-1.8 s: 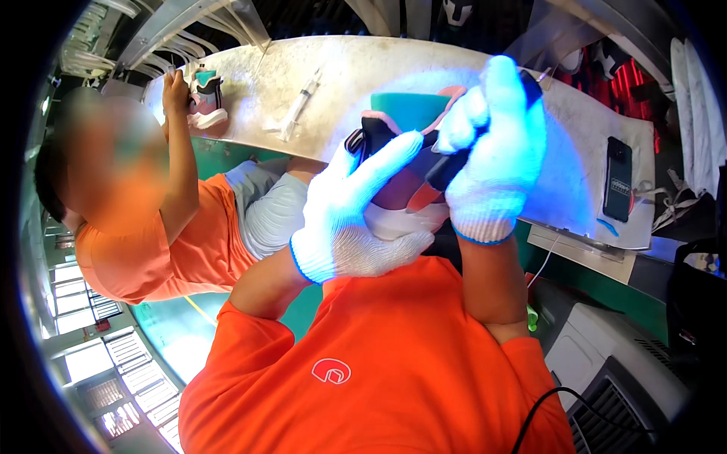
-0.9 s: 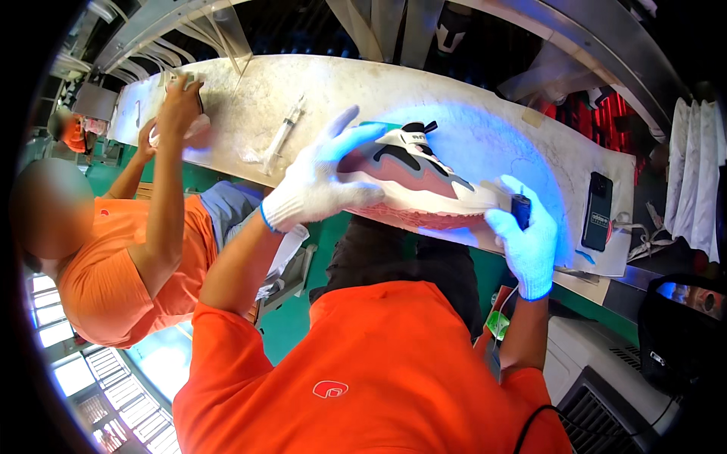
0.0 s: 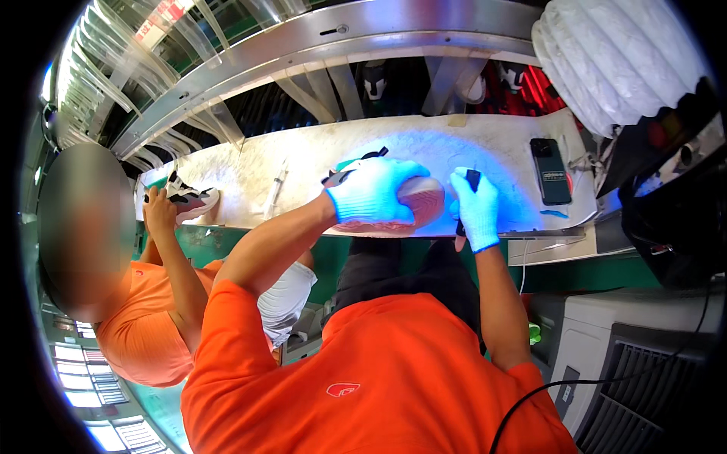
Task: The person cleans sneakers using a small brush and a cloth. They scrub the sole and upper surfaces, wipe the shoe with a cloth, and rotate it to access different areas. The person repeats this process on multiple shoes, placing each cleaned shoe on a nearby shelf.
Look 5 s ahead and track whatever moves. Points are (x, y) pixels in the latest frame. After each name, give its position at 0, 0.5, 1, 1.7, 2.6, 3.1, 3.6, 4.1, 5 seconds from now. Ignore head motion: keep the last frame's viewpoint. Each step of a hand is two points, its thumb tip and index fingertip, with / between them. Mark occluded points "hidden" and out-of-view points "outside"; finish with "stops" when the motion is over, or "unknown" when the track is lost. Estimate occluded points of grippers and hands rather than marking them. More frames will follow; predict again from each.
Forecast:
pink, white and black sneaker on a green last: (392, 202) (380, 200) (399, 197) (398, 199) (402, 198) (408, 197) (407, 186) (396, 202) (394, 210)
black-handled knife tool: (467, 204) (439, 165) (458, 176) (458, 170) (452, 168) (439, 184) (445, 172) (475, 141) (457, 159)
left hand: (406, 224)/(417, 177) (336, 221)/(339, 187) (395, 229)/(393, 151) (398, 231)/(392, 153) (407, 226)/(405, 168) (415, 225)/(404, 162) (425, 213)/(398, 152) (412, 233)/(395, 174) (412, 242)/(395, 183)
right hand: (454, 175)/(456, 173) (409, 164)/(411, 161) (440, 132)/(438, 136) (501, 129)/(458, 143) (496, 119)/(466, 134) (476, 122)/(448, 148) (455, 100)/(440, 129) (461, 145)/(478, 133) (403, 241)/(422, 191)

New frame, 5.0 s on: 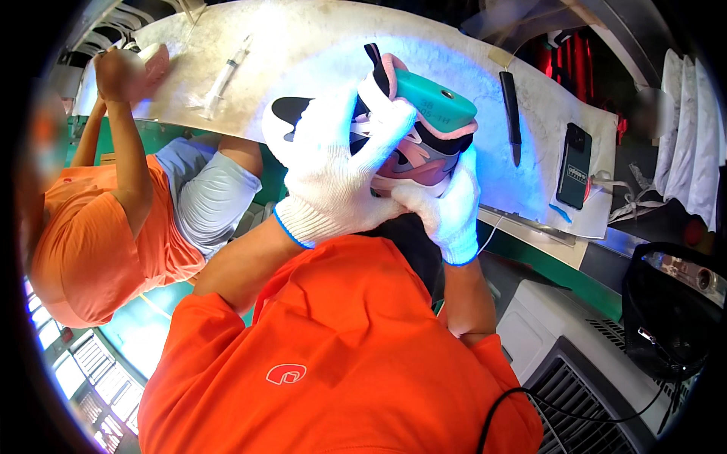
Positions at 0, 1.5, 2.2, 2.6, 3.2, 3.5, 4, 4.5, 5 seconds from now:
pink, white and black sneaker on a green last: (392, 142) (426, 114) (417, 117) (421, 118) (416, 117) (421, 114) (387, 142) (374, 126) (368, 124)
black-handled knife tool: (511, 116) (501, 115) (479, 93) (472, 89) (468, 88) (481, 98) (474, 145) (474, 151) (467, 144)
left hand: (403, 192)/(414, 112) (405, 161)/(427, 79) (404, 163)/(425, 96) (412, 168)/(436, 95) (422, 172)/(439, 99) (405, 156)/(448, 74) (350, 179)/(412, 128) (389, 206)/(323, 112) (390, 197)/(355, 120)
right hand: (392, 188)/(435, 127) (511, 68)/(496, 75) (490, 40)/(466, 44) (476, 28)/(451, 40) (483, 31)/(456, 38) (498, 41)/(479, 46) (505, 90)/(485, 93) (520, 106)/(483, 104) (499, 88)/(459, 89)

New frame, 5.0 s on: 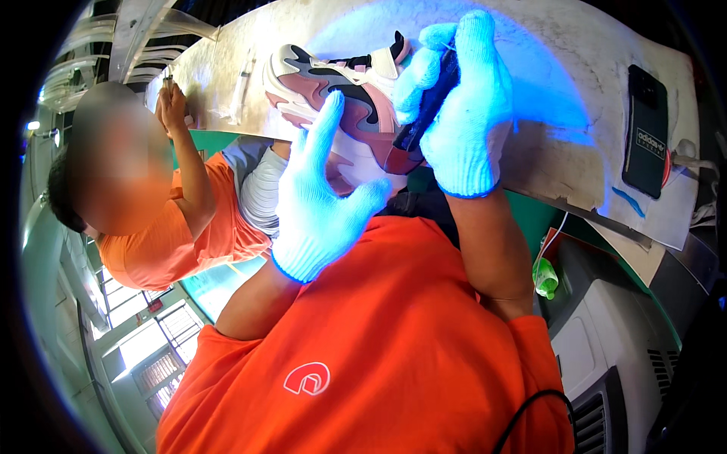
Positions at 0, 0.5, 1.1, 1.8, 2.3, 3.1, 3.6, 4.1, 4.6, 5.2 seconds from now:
pink, white and black sneaker on a green last: (346, 108) (351, 109) (349, 108) (347, 102) (347, 100) (348, 99) (369, 116) (343, 105) (345, 104) (352, 114)
black-handled knife tool: (429, 111) (441, 118) (427, 117) (432, 118) (431, 125) (434, 124) (502, 120) (439, 51) (476, 140) (447, 133)
left hand: (384, 183)/(335, 106) (374, 181)/(343, 110) (370, 187)/(338, 108) (380, 186)/(352, 113) (379, 186)/(357, 117) (376, 187)/(356, 115) (330, 144)/(379, 51) (342, 122)/(305, 61) (360, 127)/(302, 57) (347, 139)/(312, 76)
right hand: (489, 24)/(433, 40) (477, 19)/(434, 37) (491, 26)/(439, 52) (497, 26)/(441, 46) (505, 36)/(453, 53) (515, 44)/(460, 58) (478, 90)/(482, 92) (376, 32)/(379, 22) (430, 131)/(451, 87) (382, 163)/(410, 125)

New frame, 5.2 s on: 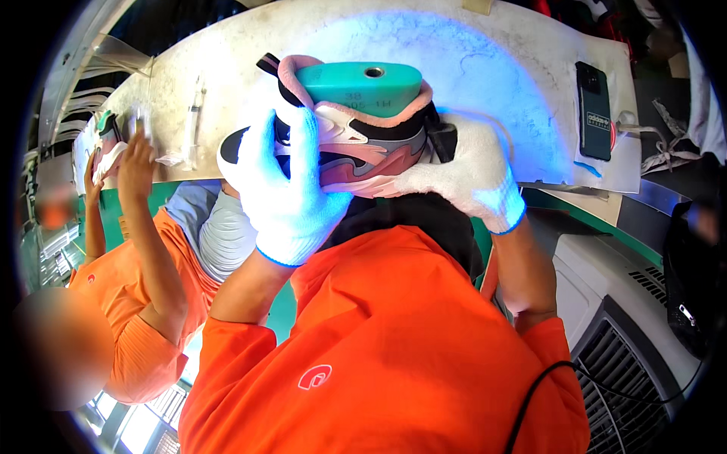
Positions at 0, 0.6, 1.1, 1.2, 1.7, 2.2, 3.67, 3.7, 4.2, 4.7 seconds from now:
pink, white and black sneaker on a green last: (346, 138) (341, 130) (346, 142) (347, 138) (346, 148) (345, 123) (322, 192) (322, 189) (330, 179) (330, 149)
black-handled knife tool: (445, 145) (457, 177) (429, 173) (431, 168) (404, 184) (443, 155) (386, 115) (389, 108) (405, 109) (352, 75)
left hand: (335, 165)/(306, 101) (352, 181)/(273, 62) (360, 191)/(292, 74) (356, 185)/(296, 79) (374, 184)/(305, 96) (356, 164)/(267, 55) (184, 118)/(177, 121) (182, 117)/(175, 120) (293, 195)/(275, 179) (353, 181)/(313, 130)
right hand: (392, 184)/(401, 142) (461, 103)/(452, 122) (453, 88)/(444, 92) (452, 83)/(443, 85) (443, 114)/(432, 115) (481, 80)/(462, 106) (365, 123)/(373, 134) (368, 112)/(373, 127) (369, 109)/(378, 129) (322, 94)/(337, 93)

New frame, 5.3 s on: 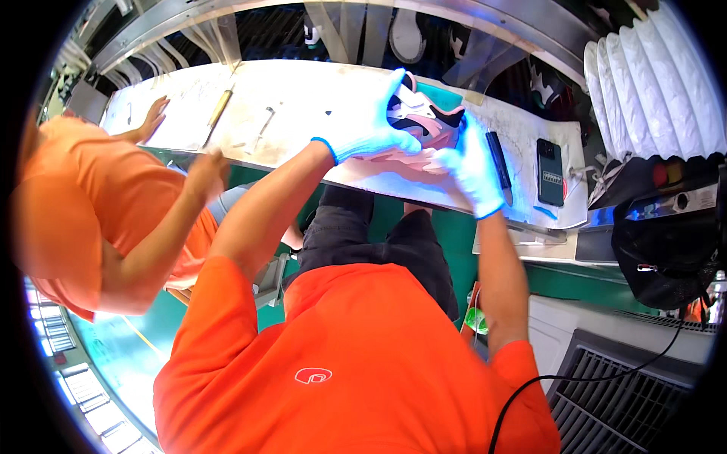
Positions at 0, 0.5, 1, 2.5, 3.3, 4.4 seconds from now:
pink, white and black sneaker on a green last: (418, 127) (393, 129) (399, 136) (382, 177) (378, 202) (395, 108)
left hand: (412, 142)/(400, 76) (342, 142)/(324, 97) (368, 165)/(349, 108) (359, 163)/(339, 100) (331, 206)/(347, 155) (388, 142)/(368, 95)
right hand: (439, 145)/(461, 113) (421, 152)/(439, 123) (422, 161)/(443, 128) (424, 211)/(431, 173) (409, 227)/(412, 180) (484, 157)/(500, 148)

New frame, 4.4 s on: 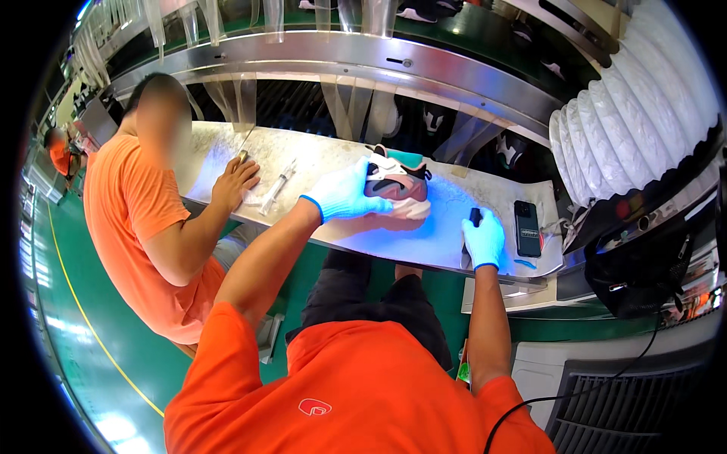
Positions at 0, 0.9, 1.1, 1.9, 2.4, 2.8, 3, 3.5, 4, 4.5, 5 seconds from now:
pink, white and black sneaker on a green last: (394, 184) (389, 185) (387, 184) (414, 170) outside hidden hidden hidden hidden hidden hidden
black-handled knife tool: (474, 229) (431, 233) (433, 241) (455, 236) (468, 233) stops
white sneaker upper on a green last: hidden hidden hidden hidden hidden hidden hidden (381, 129) (369, 204) stops
black shoe sole: hidden hidden hidden hidden hidden hidden hidden hidden (458, 128) (429, 215) (429, 215)
left hand: (389, 214)/(370, 171) (373, 203)/(364, 169) (371, 204)/(362, 171) (341, 210)/(316, 166) (346, 213)/(334, 194) (404, 154)/(393, 135) (402, 127)/(387, 121) (372, 138)/(381, 137) (361, 284)/(364, 276) (307, 348)/(310, 346) (361, 201)/(352, 166)
right hand: (468, 222)/(482, 213) (419, 214)/(418, 214) (421, 220)/(421, 221) (469, 200)/(449, 190) outside (395, 24)/(395, 4) (401, 24)/(405, 10) (414, 25)/(414, 22) (453, 190)/(451, 172) (432, 337)/(441, 346) (428, 347)/(437, 343)

